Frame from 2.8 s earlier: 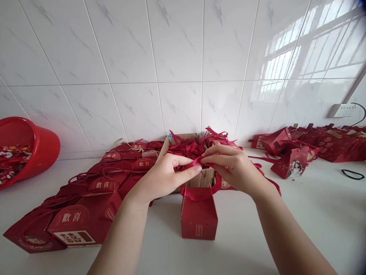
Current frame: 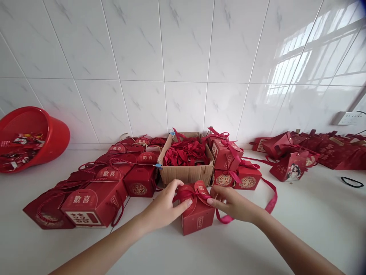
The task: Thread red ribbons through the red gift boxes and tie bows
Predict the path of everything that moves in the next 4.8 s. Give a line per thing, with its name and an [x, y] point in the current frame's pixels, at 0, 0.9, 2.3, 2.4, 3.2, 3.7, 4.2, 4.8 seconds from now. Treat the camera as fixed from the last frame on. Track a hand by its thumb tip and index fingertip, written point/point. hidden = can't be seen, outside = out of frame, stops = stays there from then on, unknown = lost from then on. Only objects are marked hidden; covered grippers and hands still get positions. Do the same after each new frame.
red satin ribbon: [194, 194] [198, 200] stops
left hand: [190, 199]/[186, 189] [185, 191]/[189, 199] [186, 192]/[188, 203] [185, 192]/[189, 201] [185, 191]/[188, 202] [184, 200]/[168, 208] stops
right hand: [207, 199]/[213, 204] [211, 198]/[224, 210] [213, 200]/[226, 216] [212, 200]/[224, 217] [214, 198]/[225, 216] [217, 202]/[227, 217] [218, 204]/[231, 215] [218, 206]/[231, 218]

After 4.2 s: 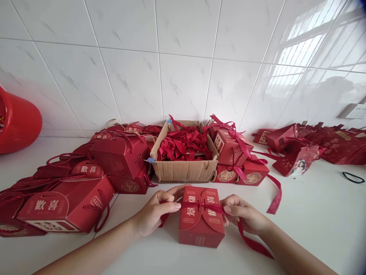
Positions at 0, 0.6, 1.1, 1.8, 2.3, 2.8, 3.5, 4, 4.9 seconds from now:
red gift box: [201, 217] [201, 217] [205, 221] [209, 232] [212, 232] [208, 228] [209, 240] [204, 234] [203, 236]
red satin ribbon: [200, 204] [201, 206] [207, 206] [211, 191] [212, 198] [208, 198] [207, 200] [204, 197] [205, 203]
left hand: [182, 205]/[160, 212] [182, 207]/[162, 212] [187, 217]/[198, 209] [215, 189]/[209, 182] [207, 186]/[201, 189] [191, 200]/[183, 205] [215, 199]/[221, 204] [202, 176]/[198, 182] [206, 205]/[203, 205]
right hand: [224, 209]/[238, 221] [224, 212]/[238, 224] [239, 216]/[236, 219] [215, 202]/[207, 193] [215, 201]/[214, 202] [214, 201]/[210, 205] [209, 213]/[211, 221] [207, 206]/[209, 223] [210, 204]/[212, 202]

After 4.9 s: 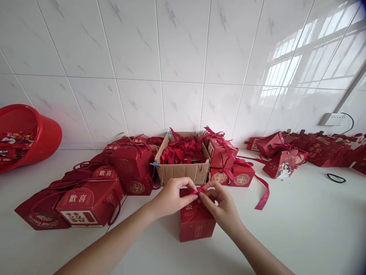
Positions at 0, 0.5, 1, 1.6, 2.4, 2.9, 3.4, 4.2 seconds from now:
red gift box: [196, 217] [195, 217] [194, 221] [193, 221] [189, 224] stops
red satin ribbon: [198, 193] [196, 194] [197, 195] [196, 197] [195, 208] [190, 210] [190, 213] [191, 215]
left hand: [198, 195]/[196, 195] [195, 196]/[194, 196] [195, 192]/[194, 193] [193, 204]/[193, 207] [187, 207]/[191, 213] [182, 204]/[186, 204] [186, 199]/[188, 201] [193, 206]/[186, 201]
right hand: [200, 193]/[203, 193] [198, 198]/[195, 198] [197, 195]/[199, 211] [204, 189]/[199, 208] [198, 200]/[196, 199] [203, 202]/[188, 212] [208, 204]/[187, 220] [207, 214]/[188, 224]

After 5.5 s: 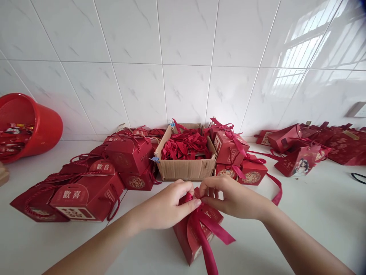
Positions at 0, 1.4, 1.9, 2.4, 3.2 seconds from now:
red gift box: [197, 228] [198, 222] [203, 218] stops
red satin ribbon: [196, 209] [196, 204] [201, 202] [202, 204] [197, 204]
left hand: [200, 200]/[190, 204] [203, 191]/[191, 202] [206, 201]/[198, 204] [204, 202]/[196, 206] [200, 186]/[185, 194]
right hand: [207, 200]/[203, 204] [216, 188]/[214, 190] [220, 182]/[218, 183] [214, 181]/[216, 179] [196, 203]/[195, 202]

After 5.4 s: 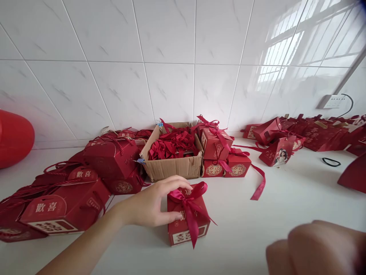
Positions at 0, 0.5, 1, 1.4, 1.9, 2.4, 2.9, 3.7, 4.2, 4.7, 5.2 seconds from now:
red gift box: [188, 216] [187, 217] [187, 218] [184, 203] [173, 199] stops
red satin ribbon: [186, 201] [186, 201] [186, 199] [183, 186] [174, 184] [177, 182] [178, 185] [176, 183] stops
left hand: [182, 216]/[194, 193] [185, 216]/[194, 183] [183, 249]/[195, 188] [190, 219]/[189, 184] [176, 198]/[166, 186] [179, 180]/[173, 184] [178, 182]/[173, 186] stops

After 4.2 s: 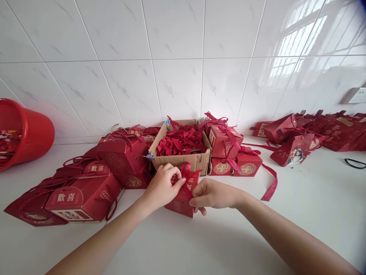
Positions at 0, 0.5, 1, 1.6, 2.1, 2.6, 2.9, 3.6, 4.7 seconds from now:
red gift box: [183, 195] [183, 195] [182, 196] [180, 198] [188, 207] [188, 206] [187, 207] [190, 209] [189, 215]
red satin ribbon: [184, 180] [185, 180] [185, 179] [183, 183] [187, 192] [187, 191] [186, 191] [188, 192] [187, 198]
left hand: [184, 178]/[180, 182] [184, 178]/[180, 182] [184, 178]/[179, 182] [183, 183]/[178, 184] [187, 179]/[183, 185] [185, 192]/[175, 192] [187, 182]/[176, 189] [187, 193]/[188, 190] [189, 194]/[181, 194]
right hand: [193, 205]/[202, 214] [196, 210]/[197, 222] [196, 181]/[205, 177] [203, 199]/[207, 199] [196, 185]/[200, 179] [191, 188]/[199, 182] [194, 191]/[194, 184] [201, 183]/[197, 177] [195, 193]/[208, 190]

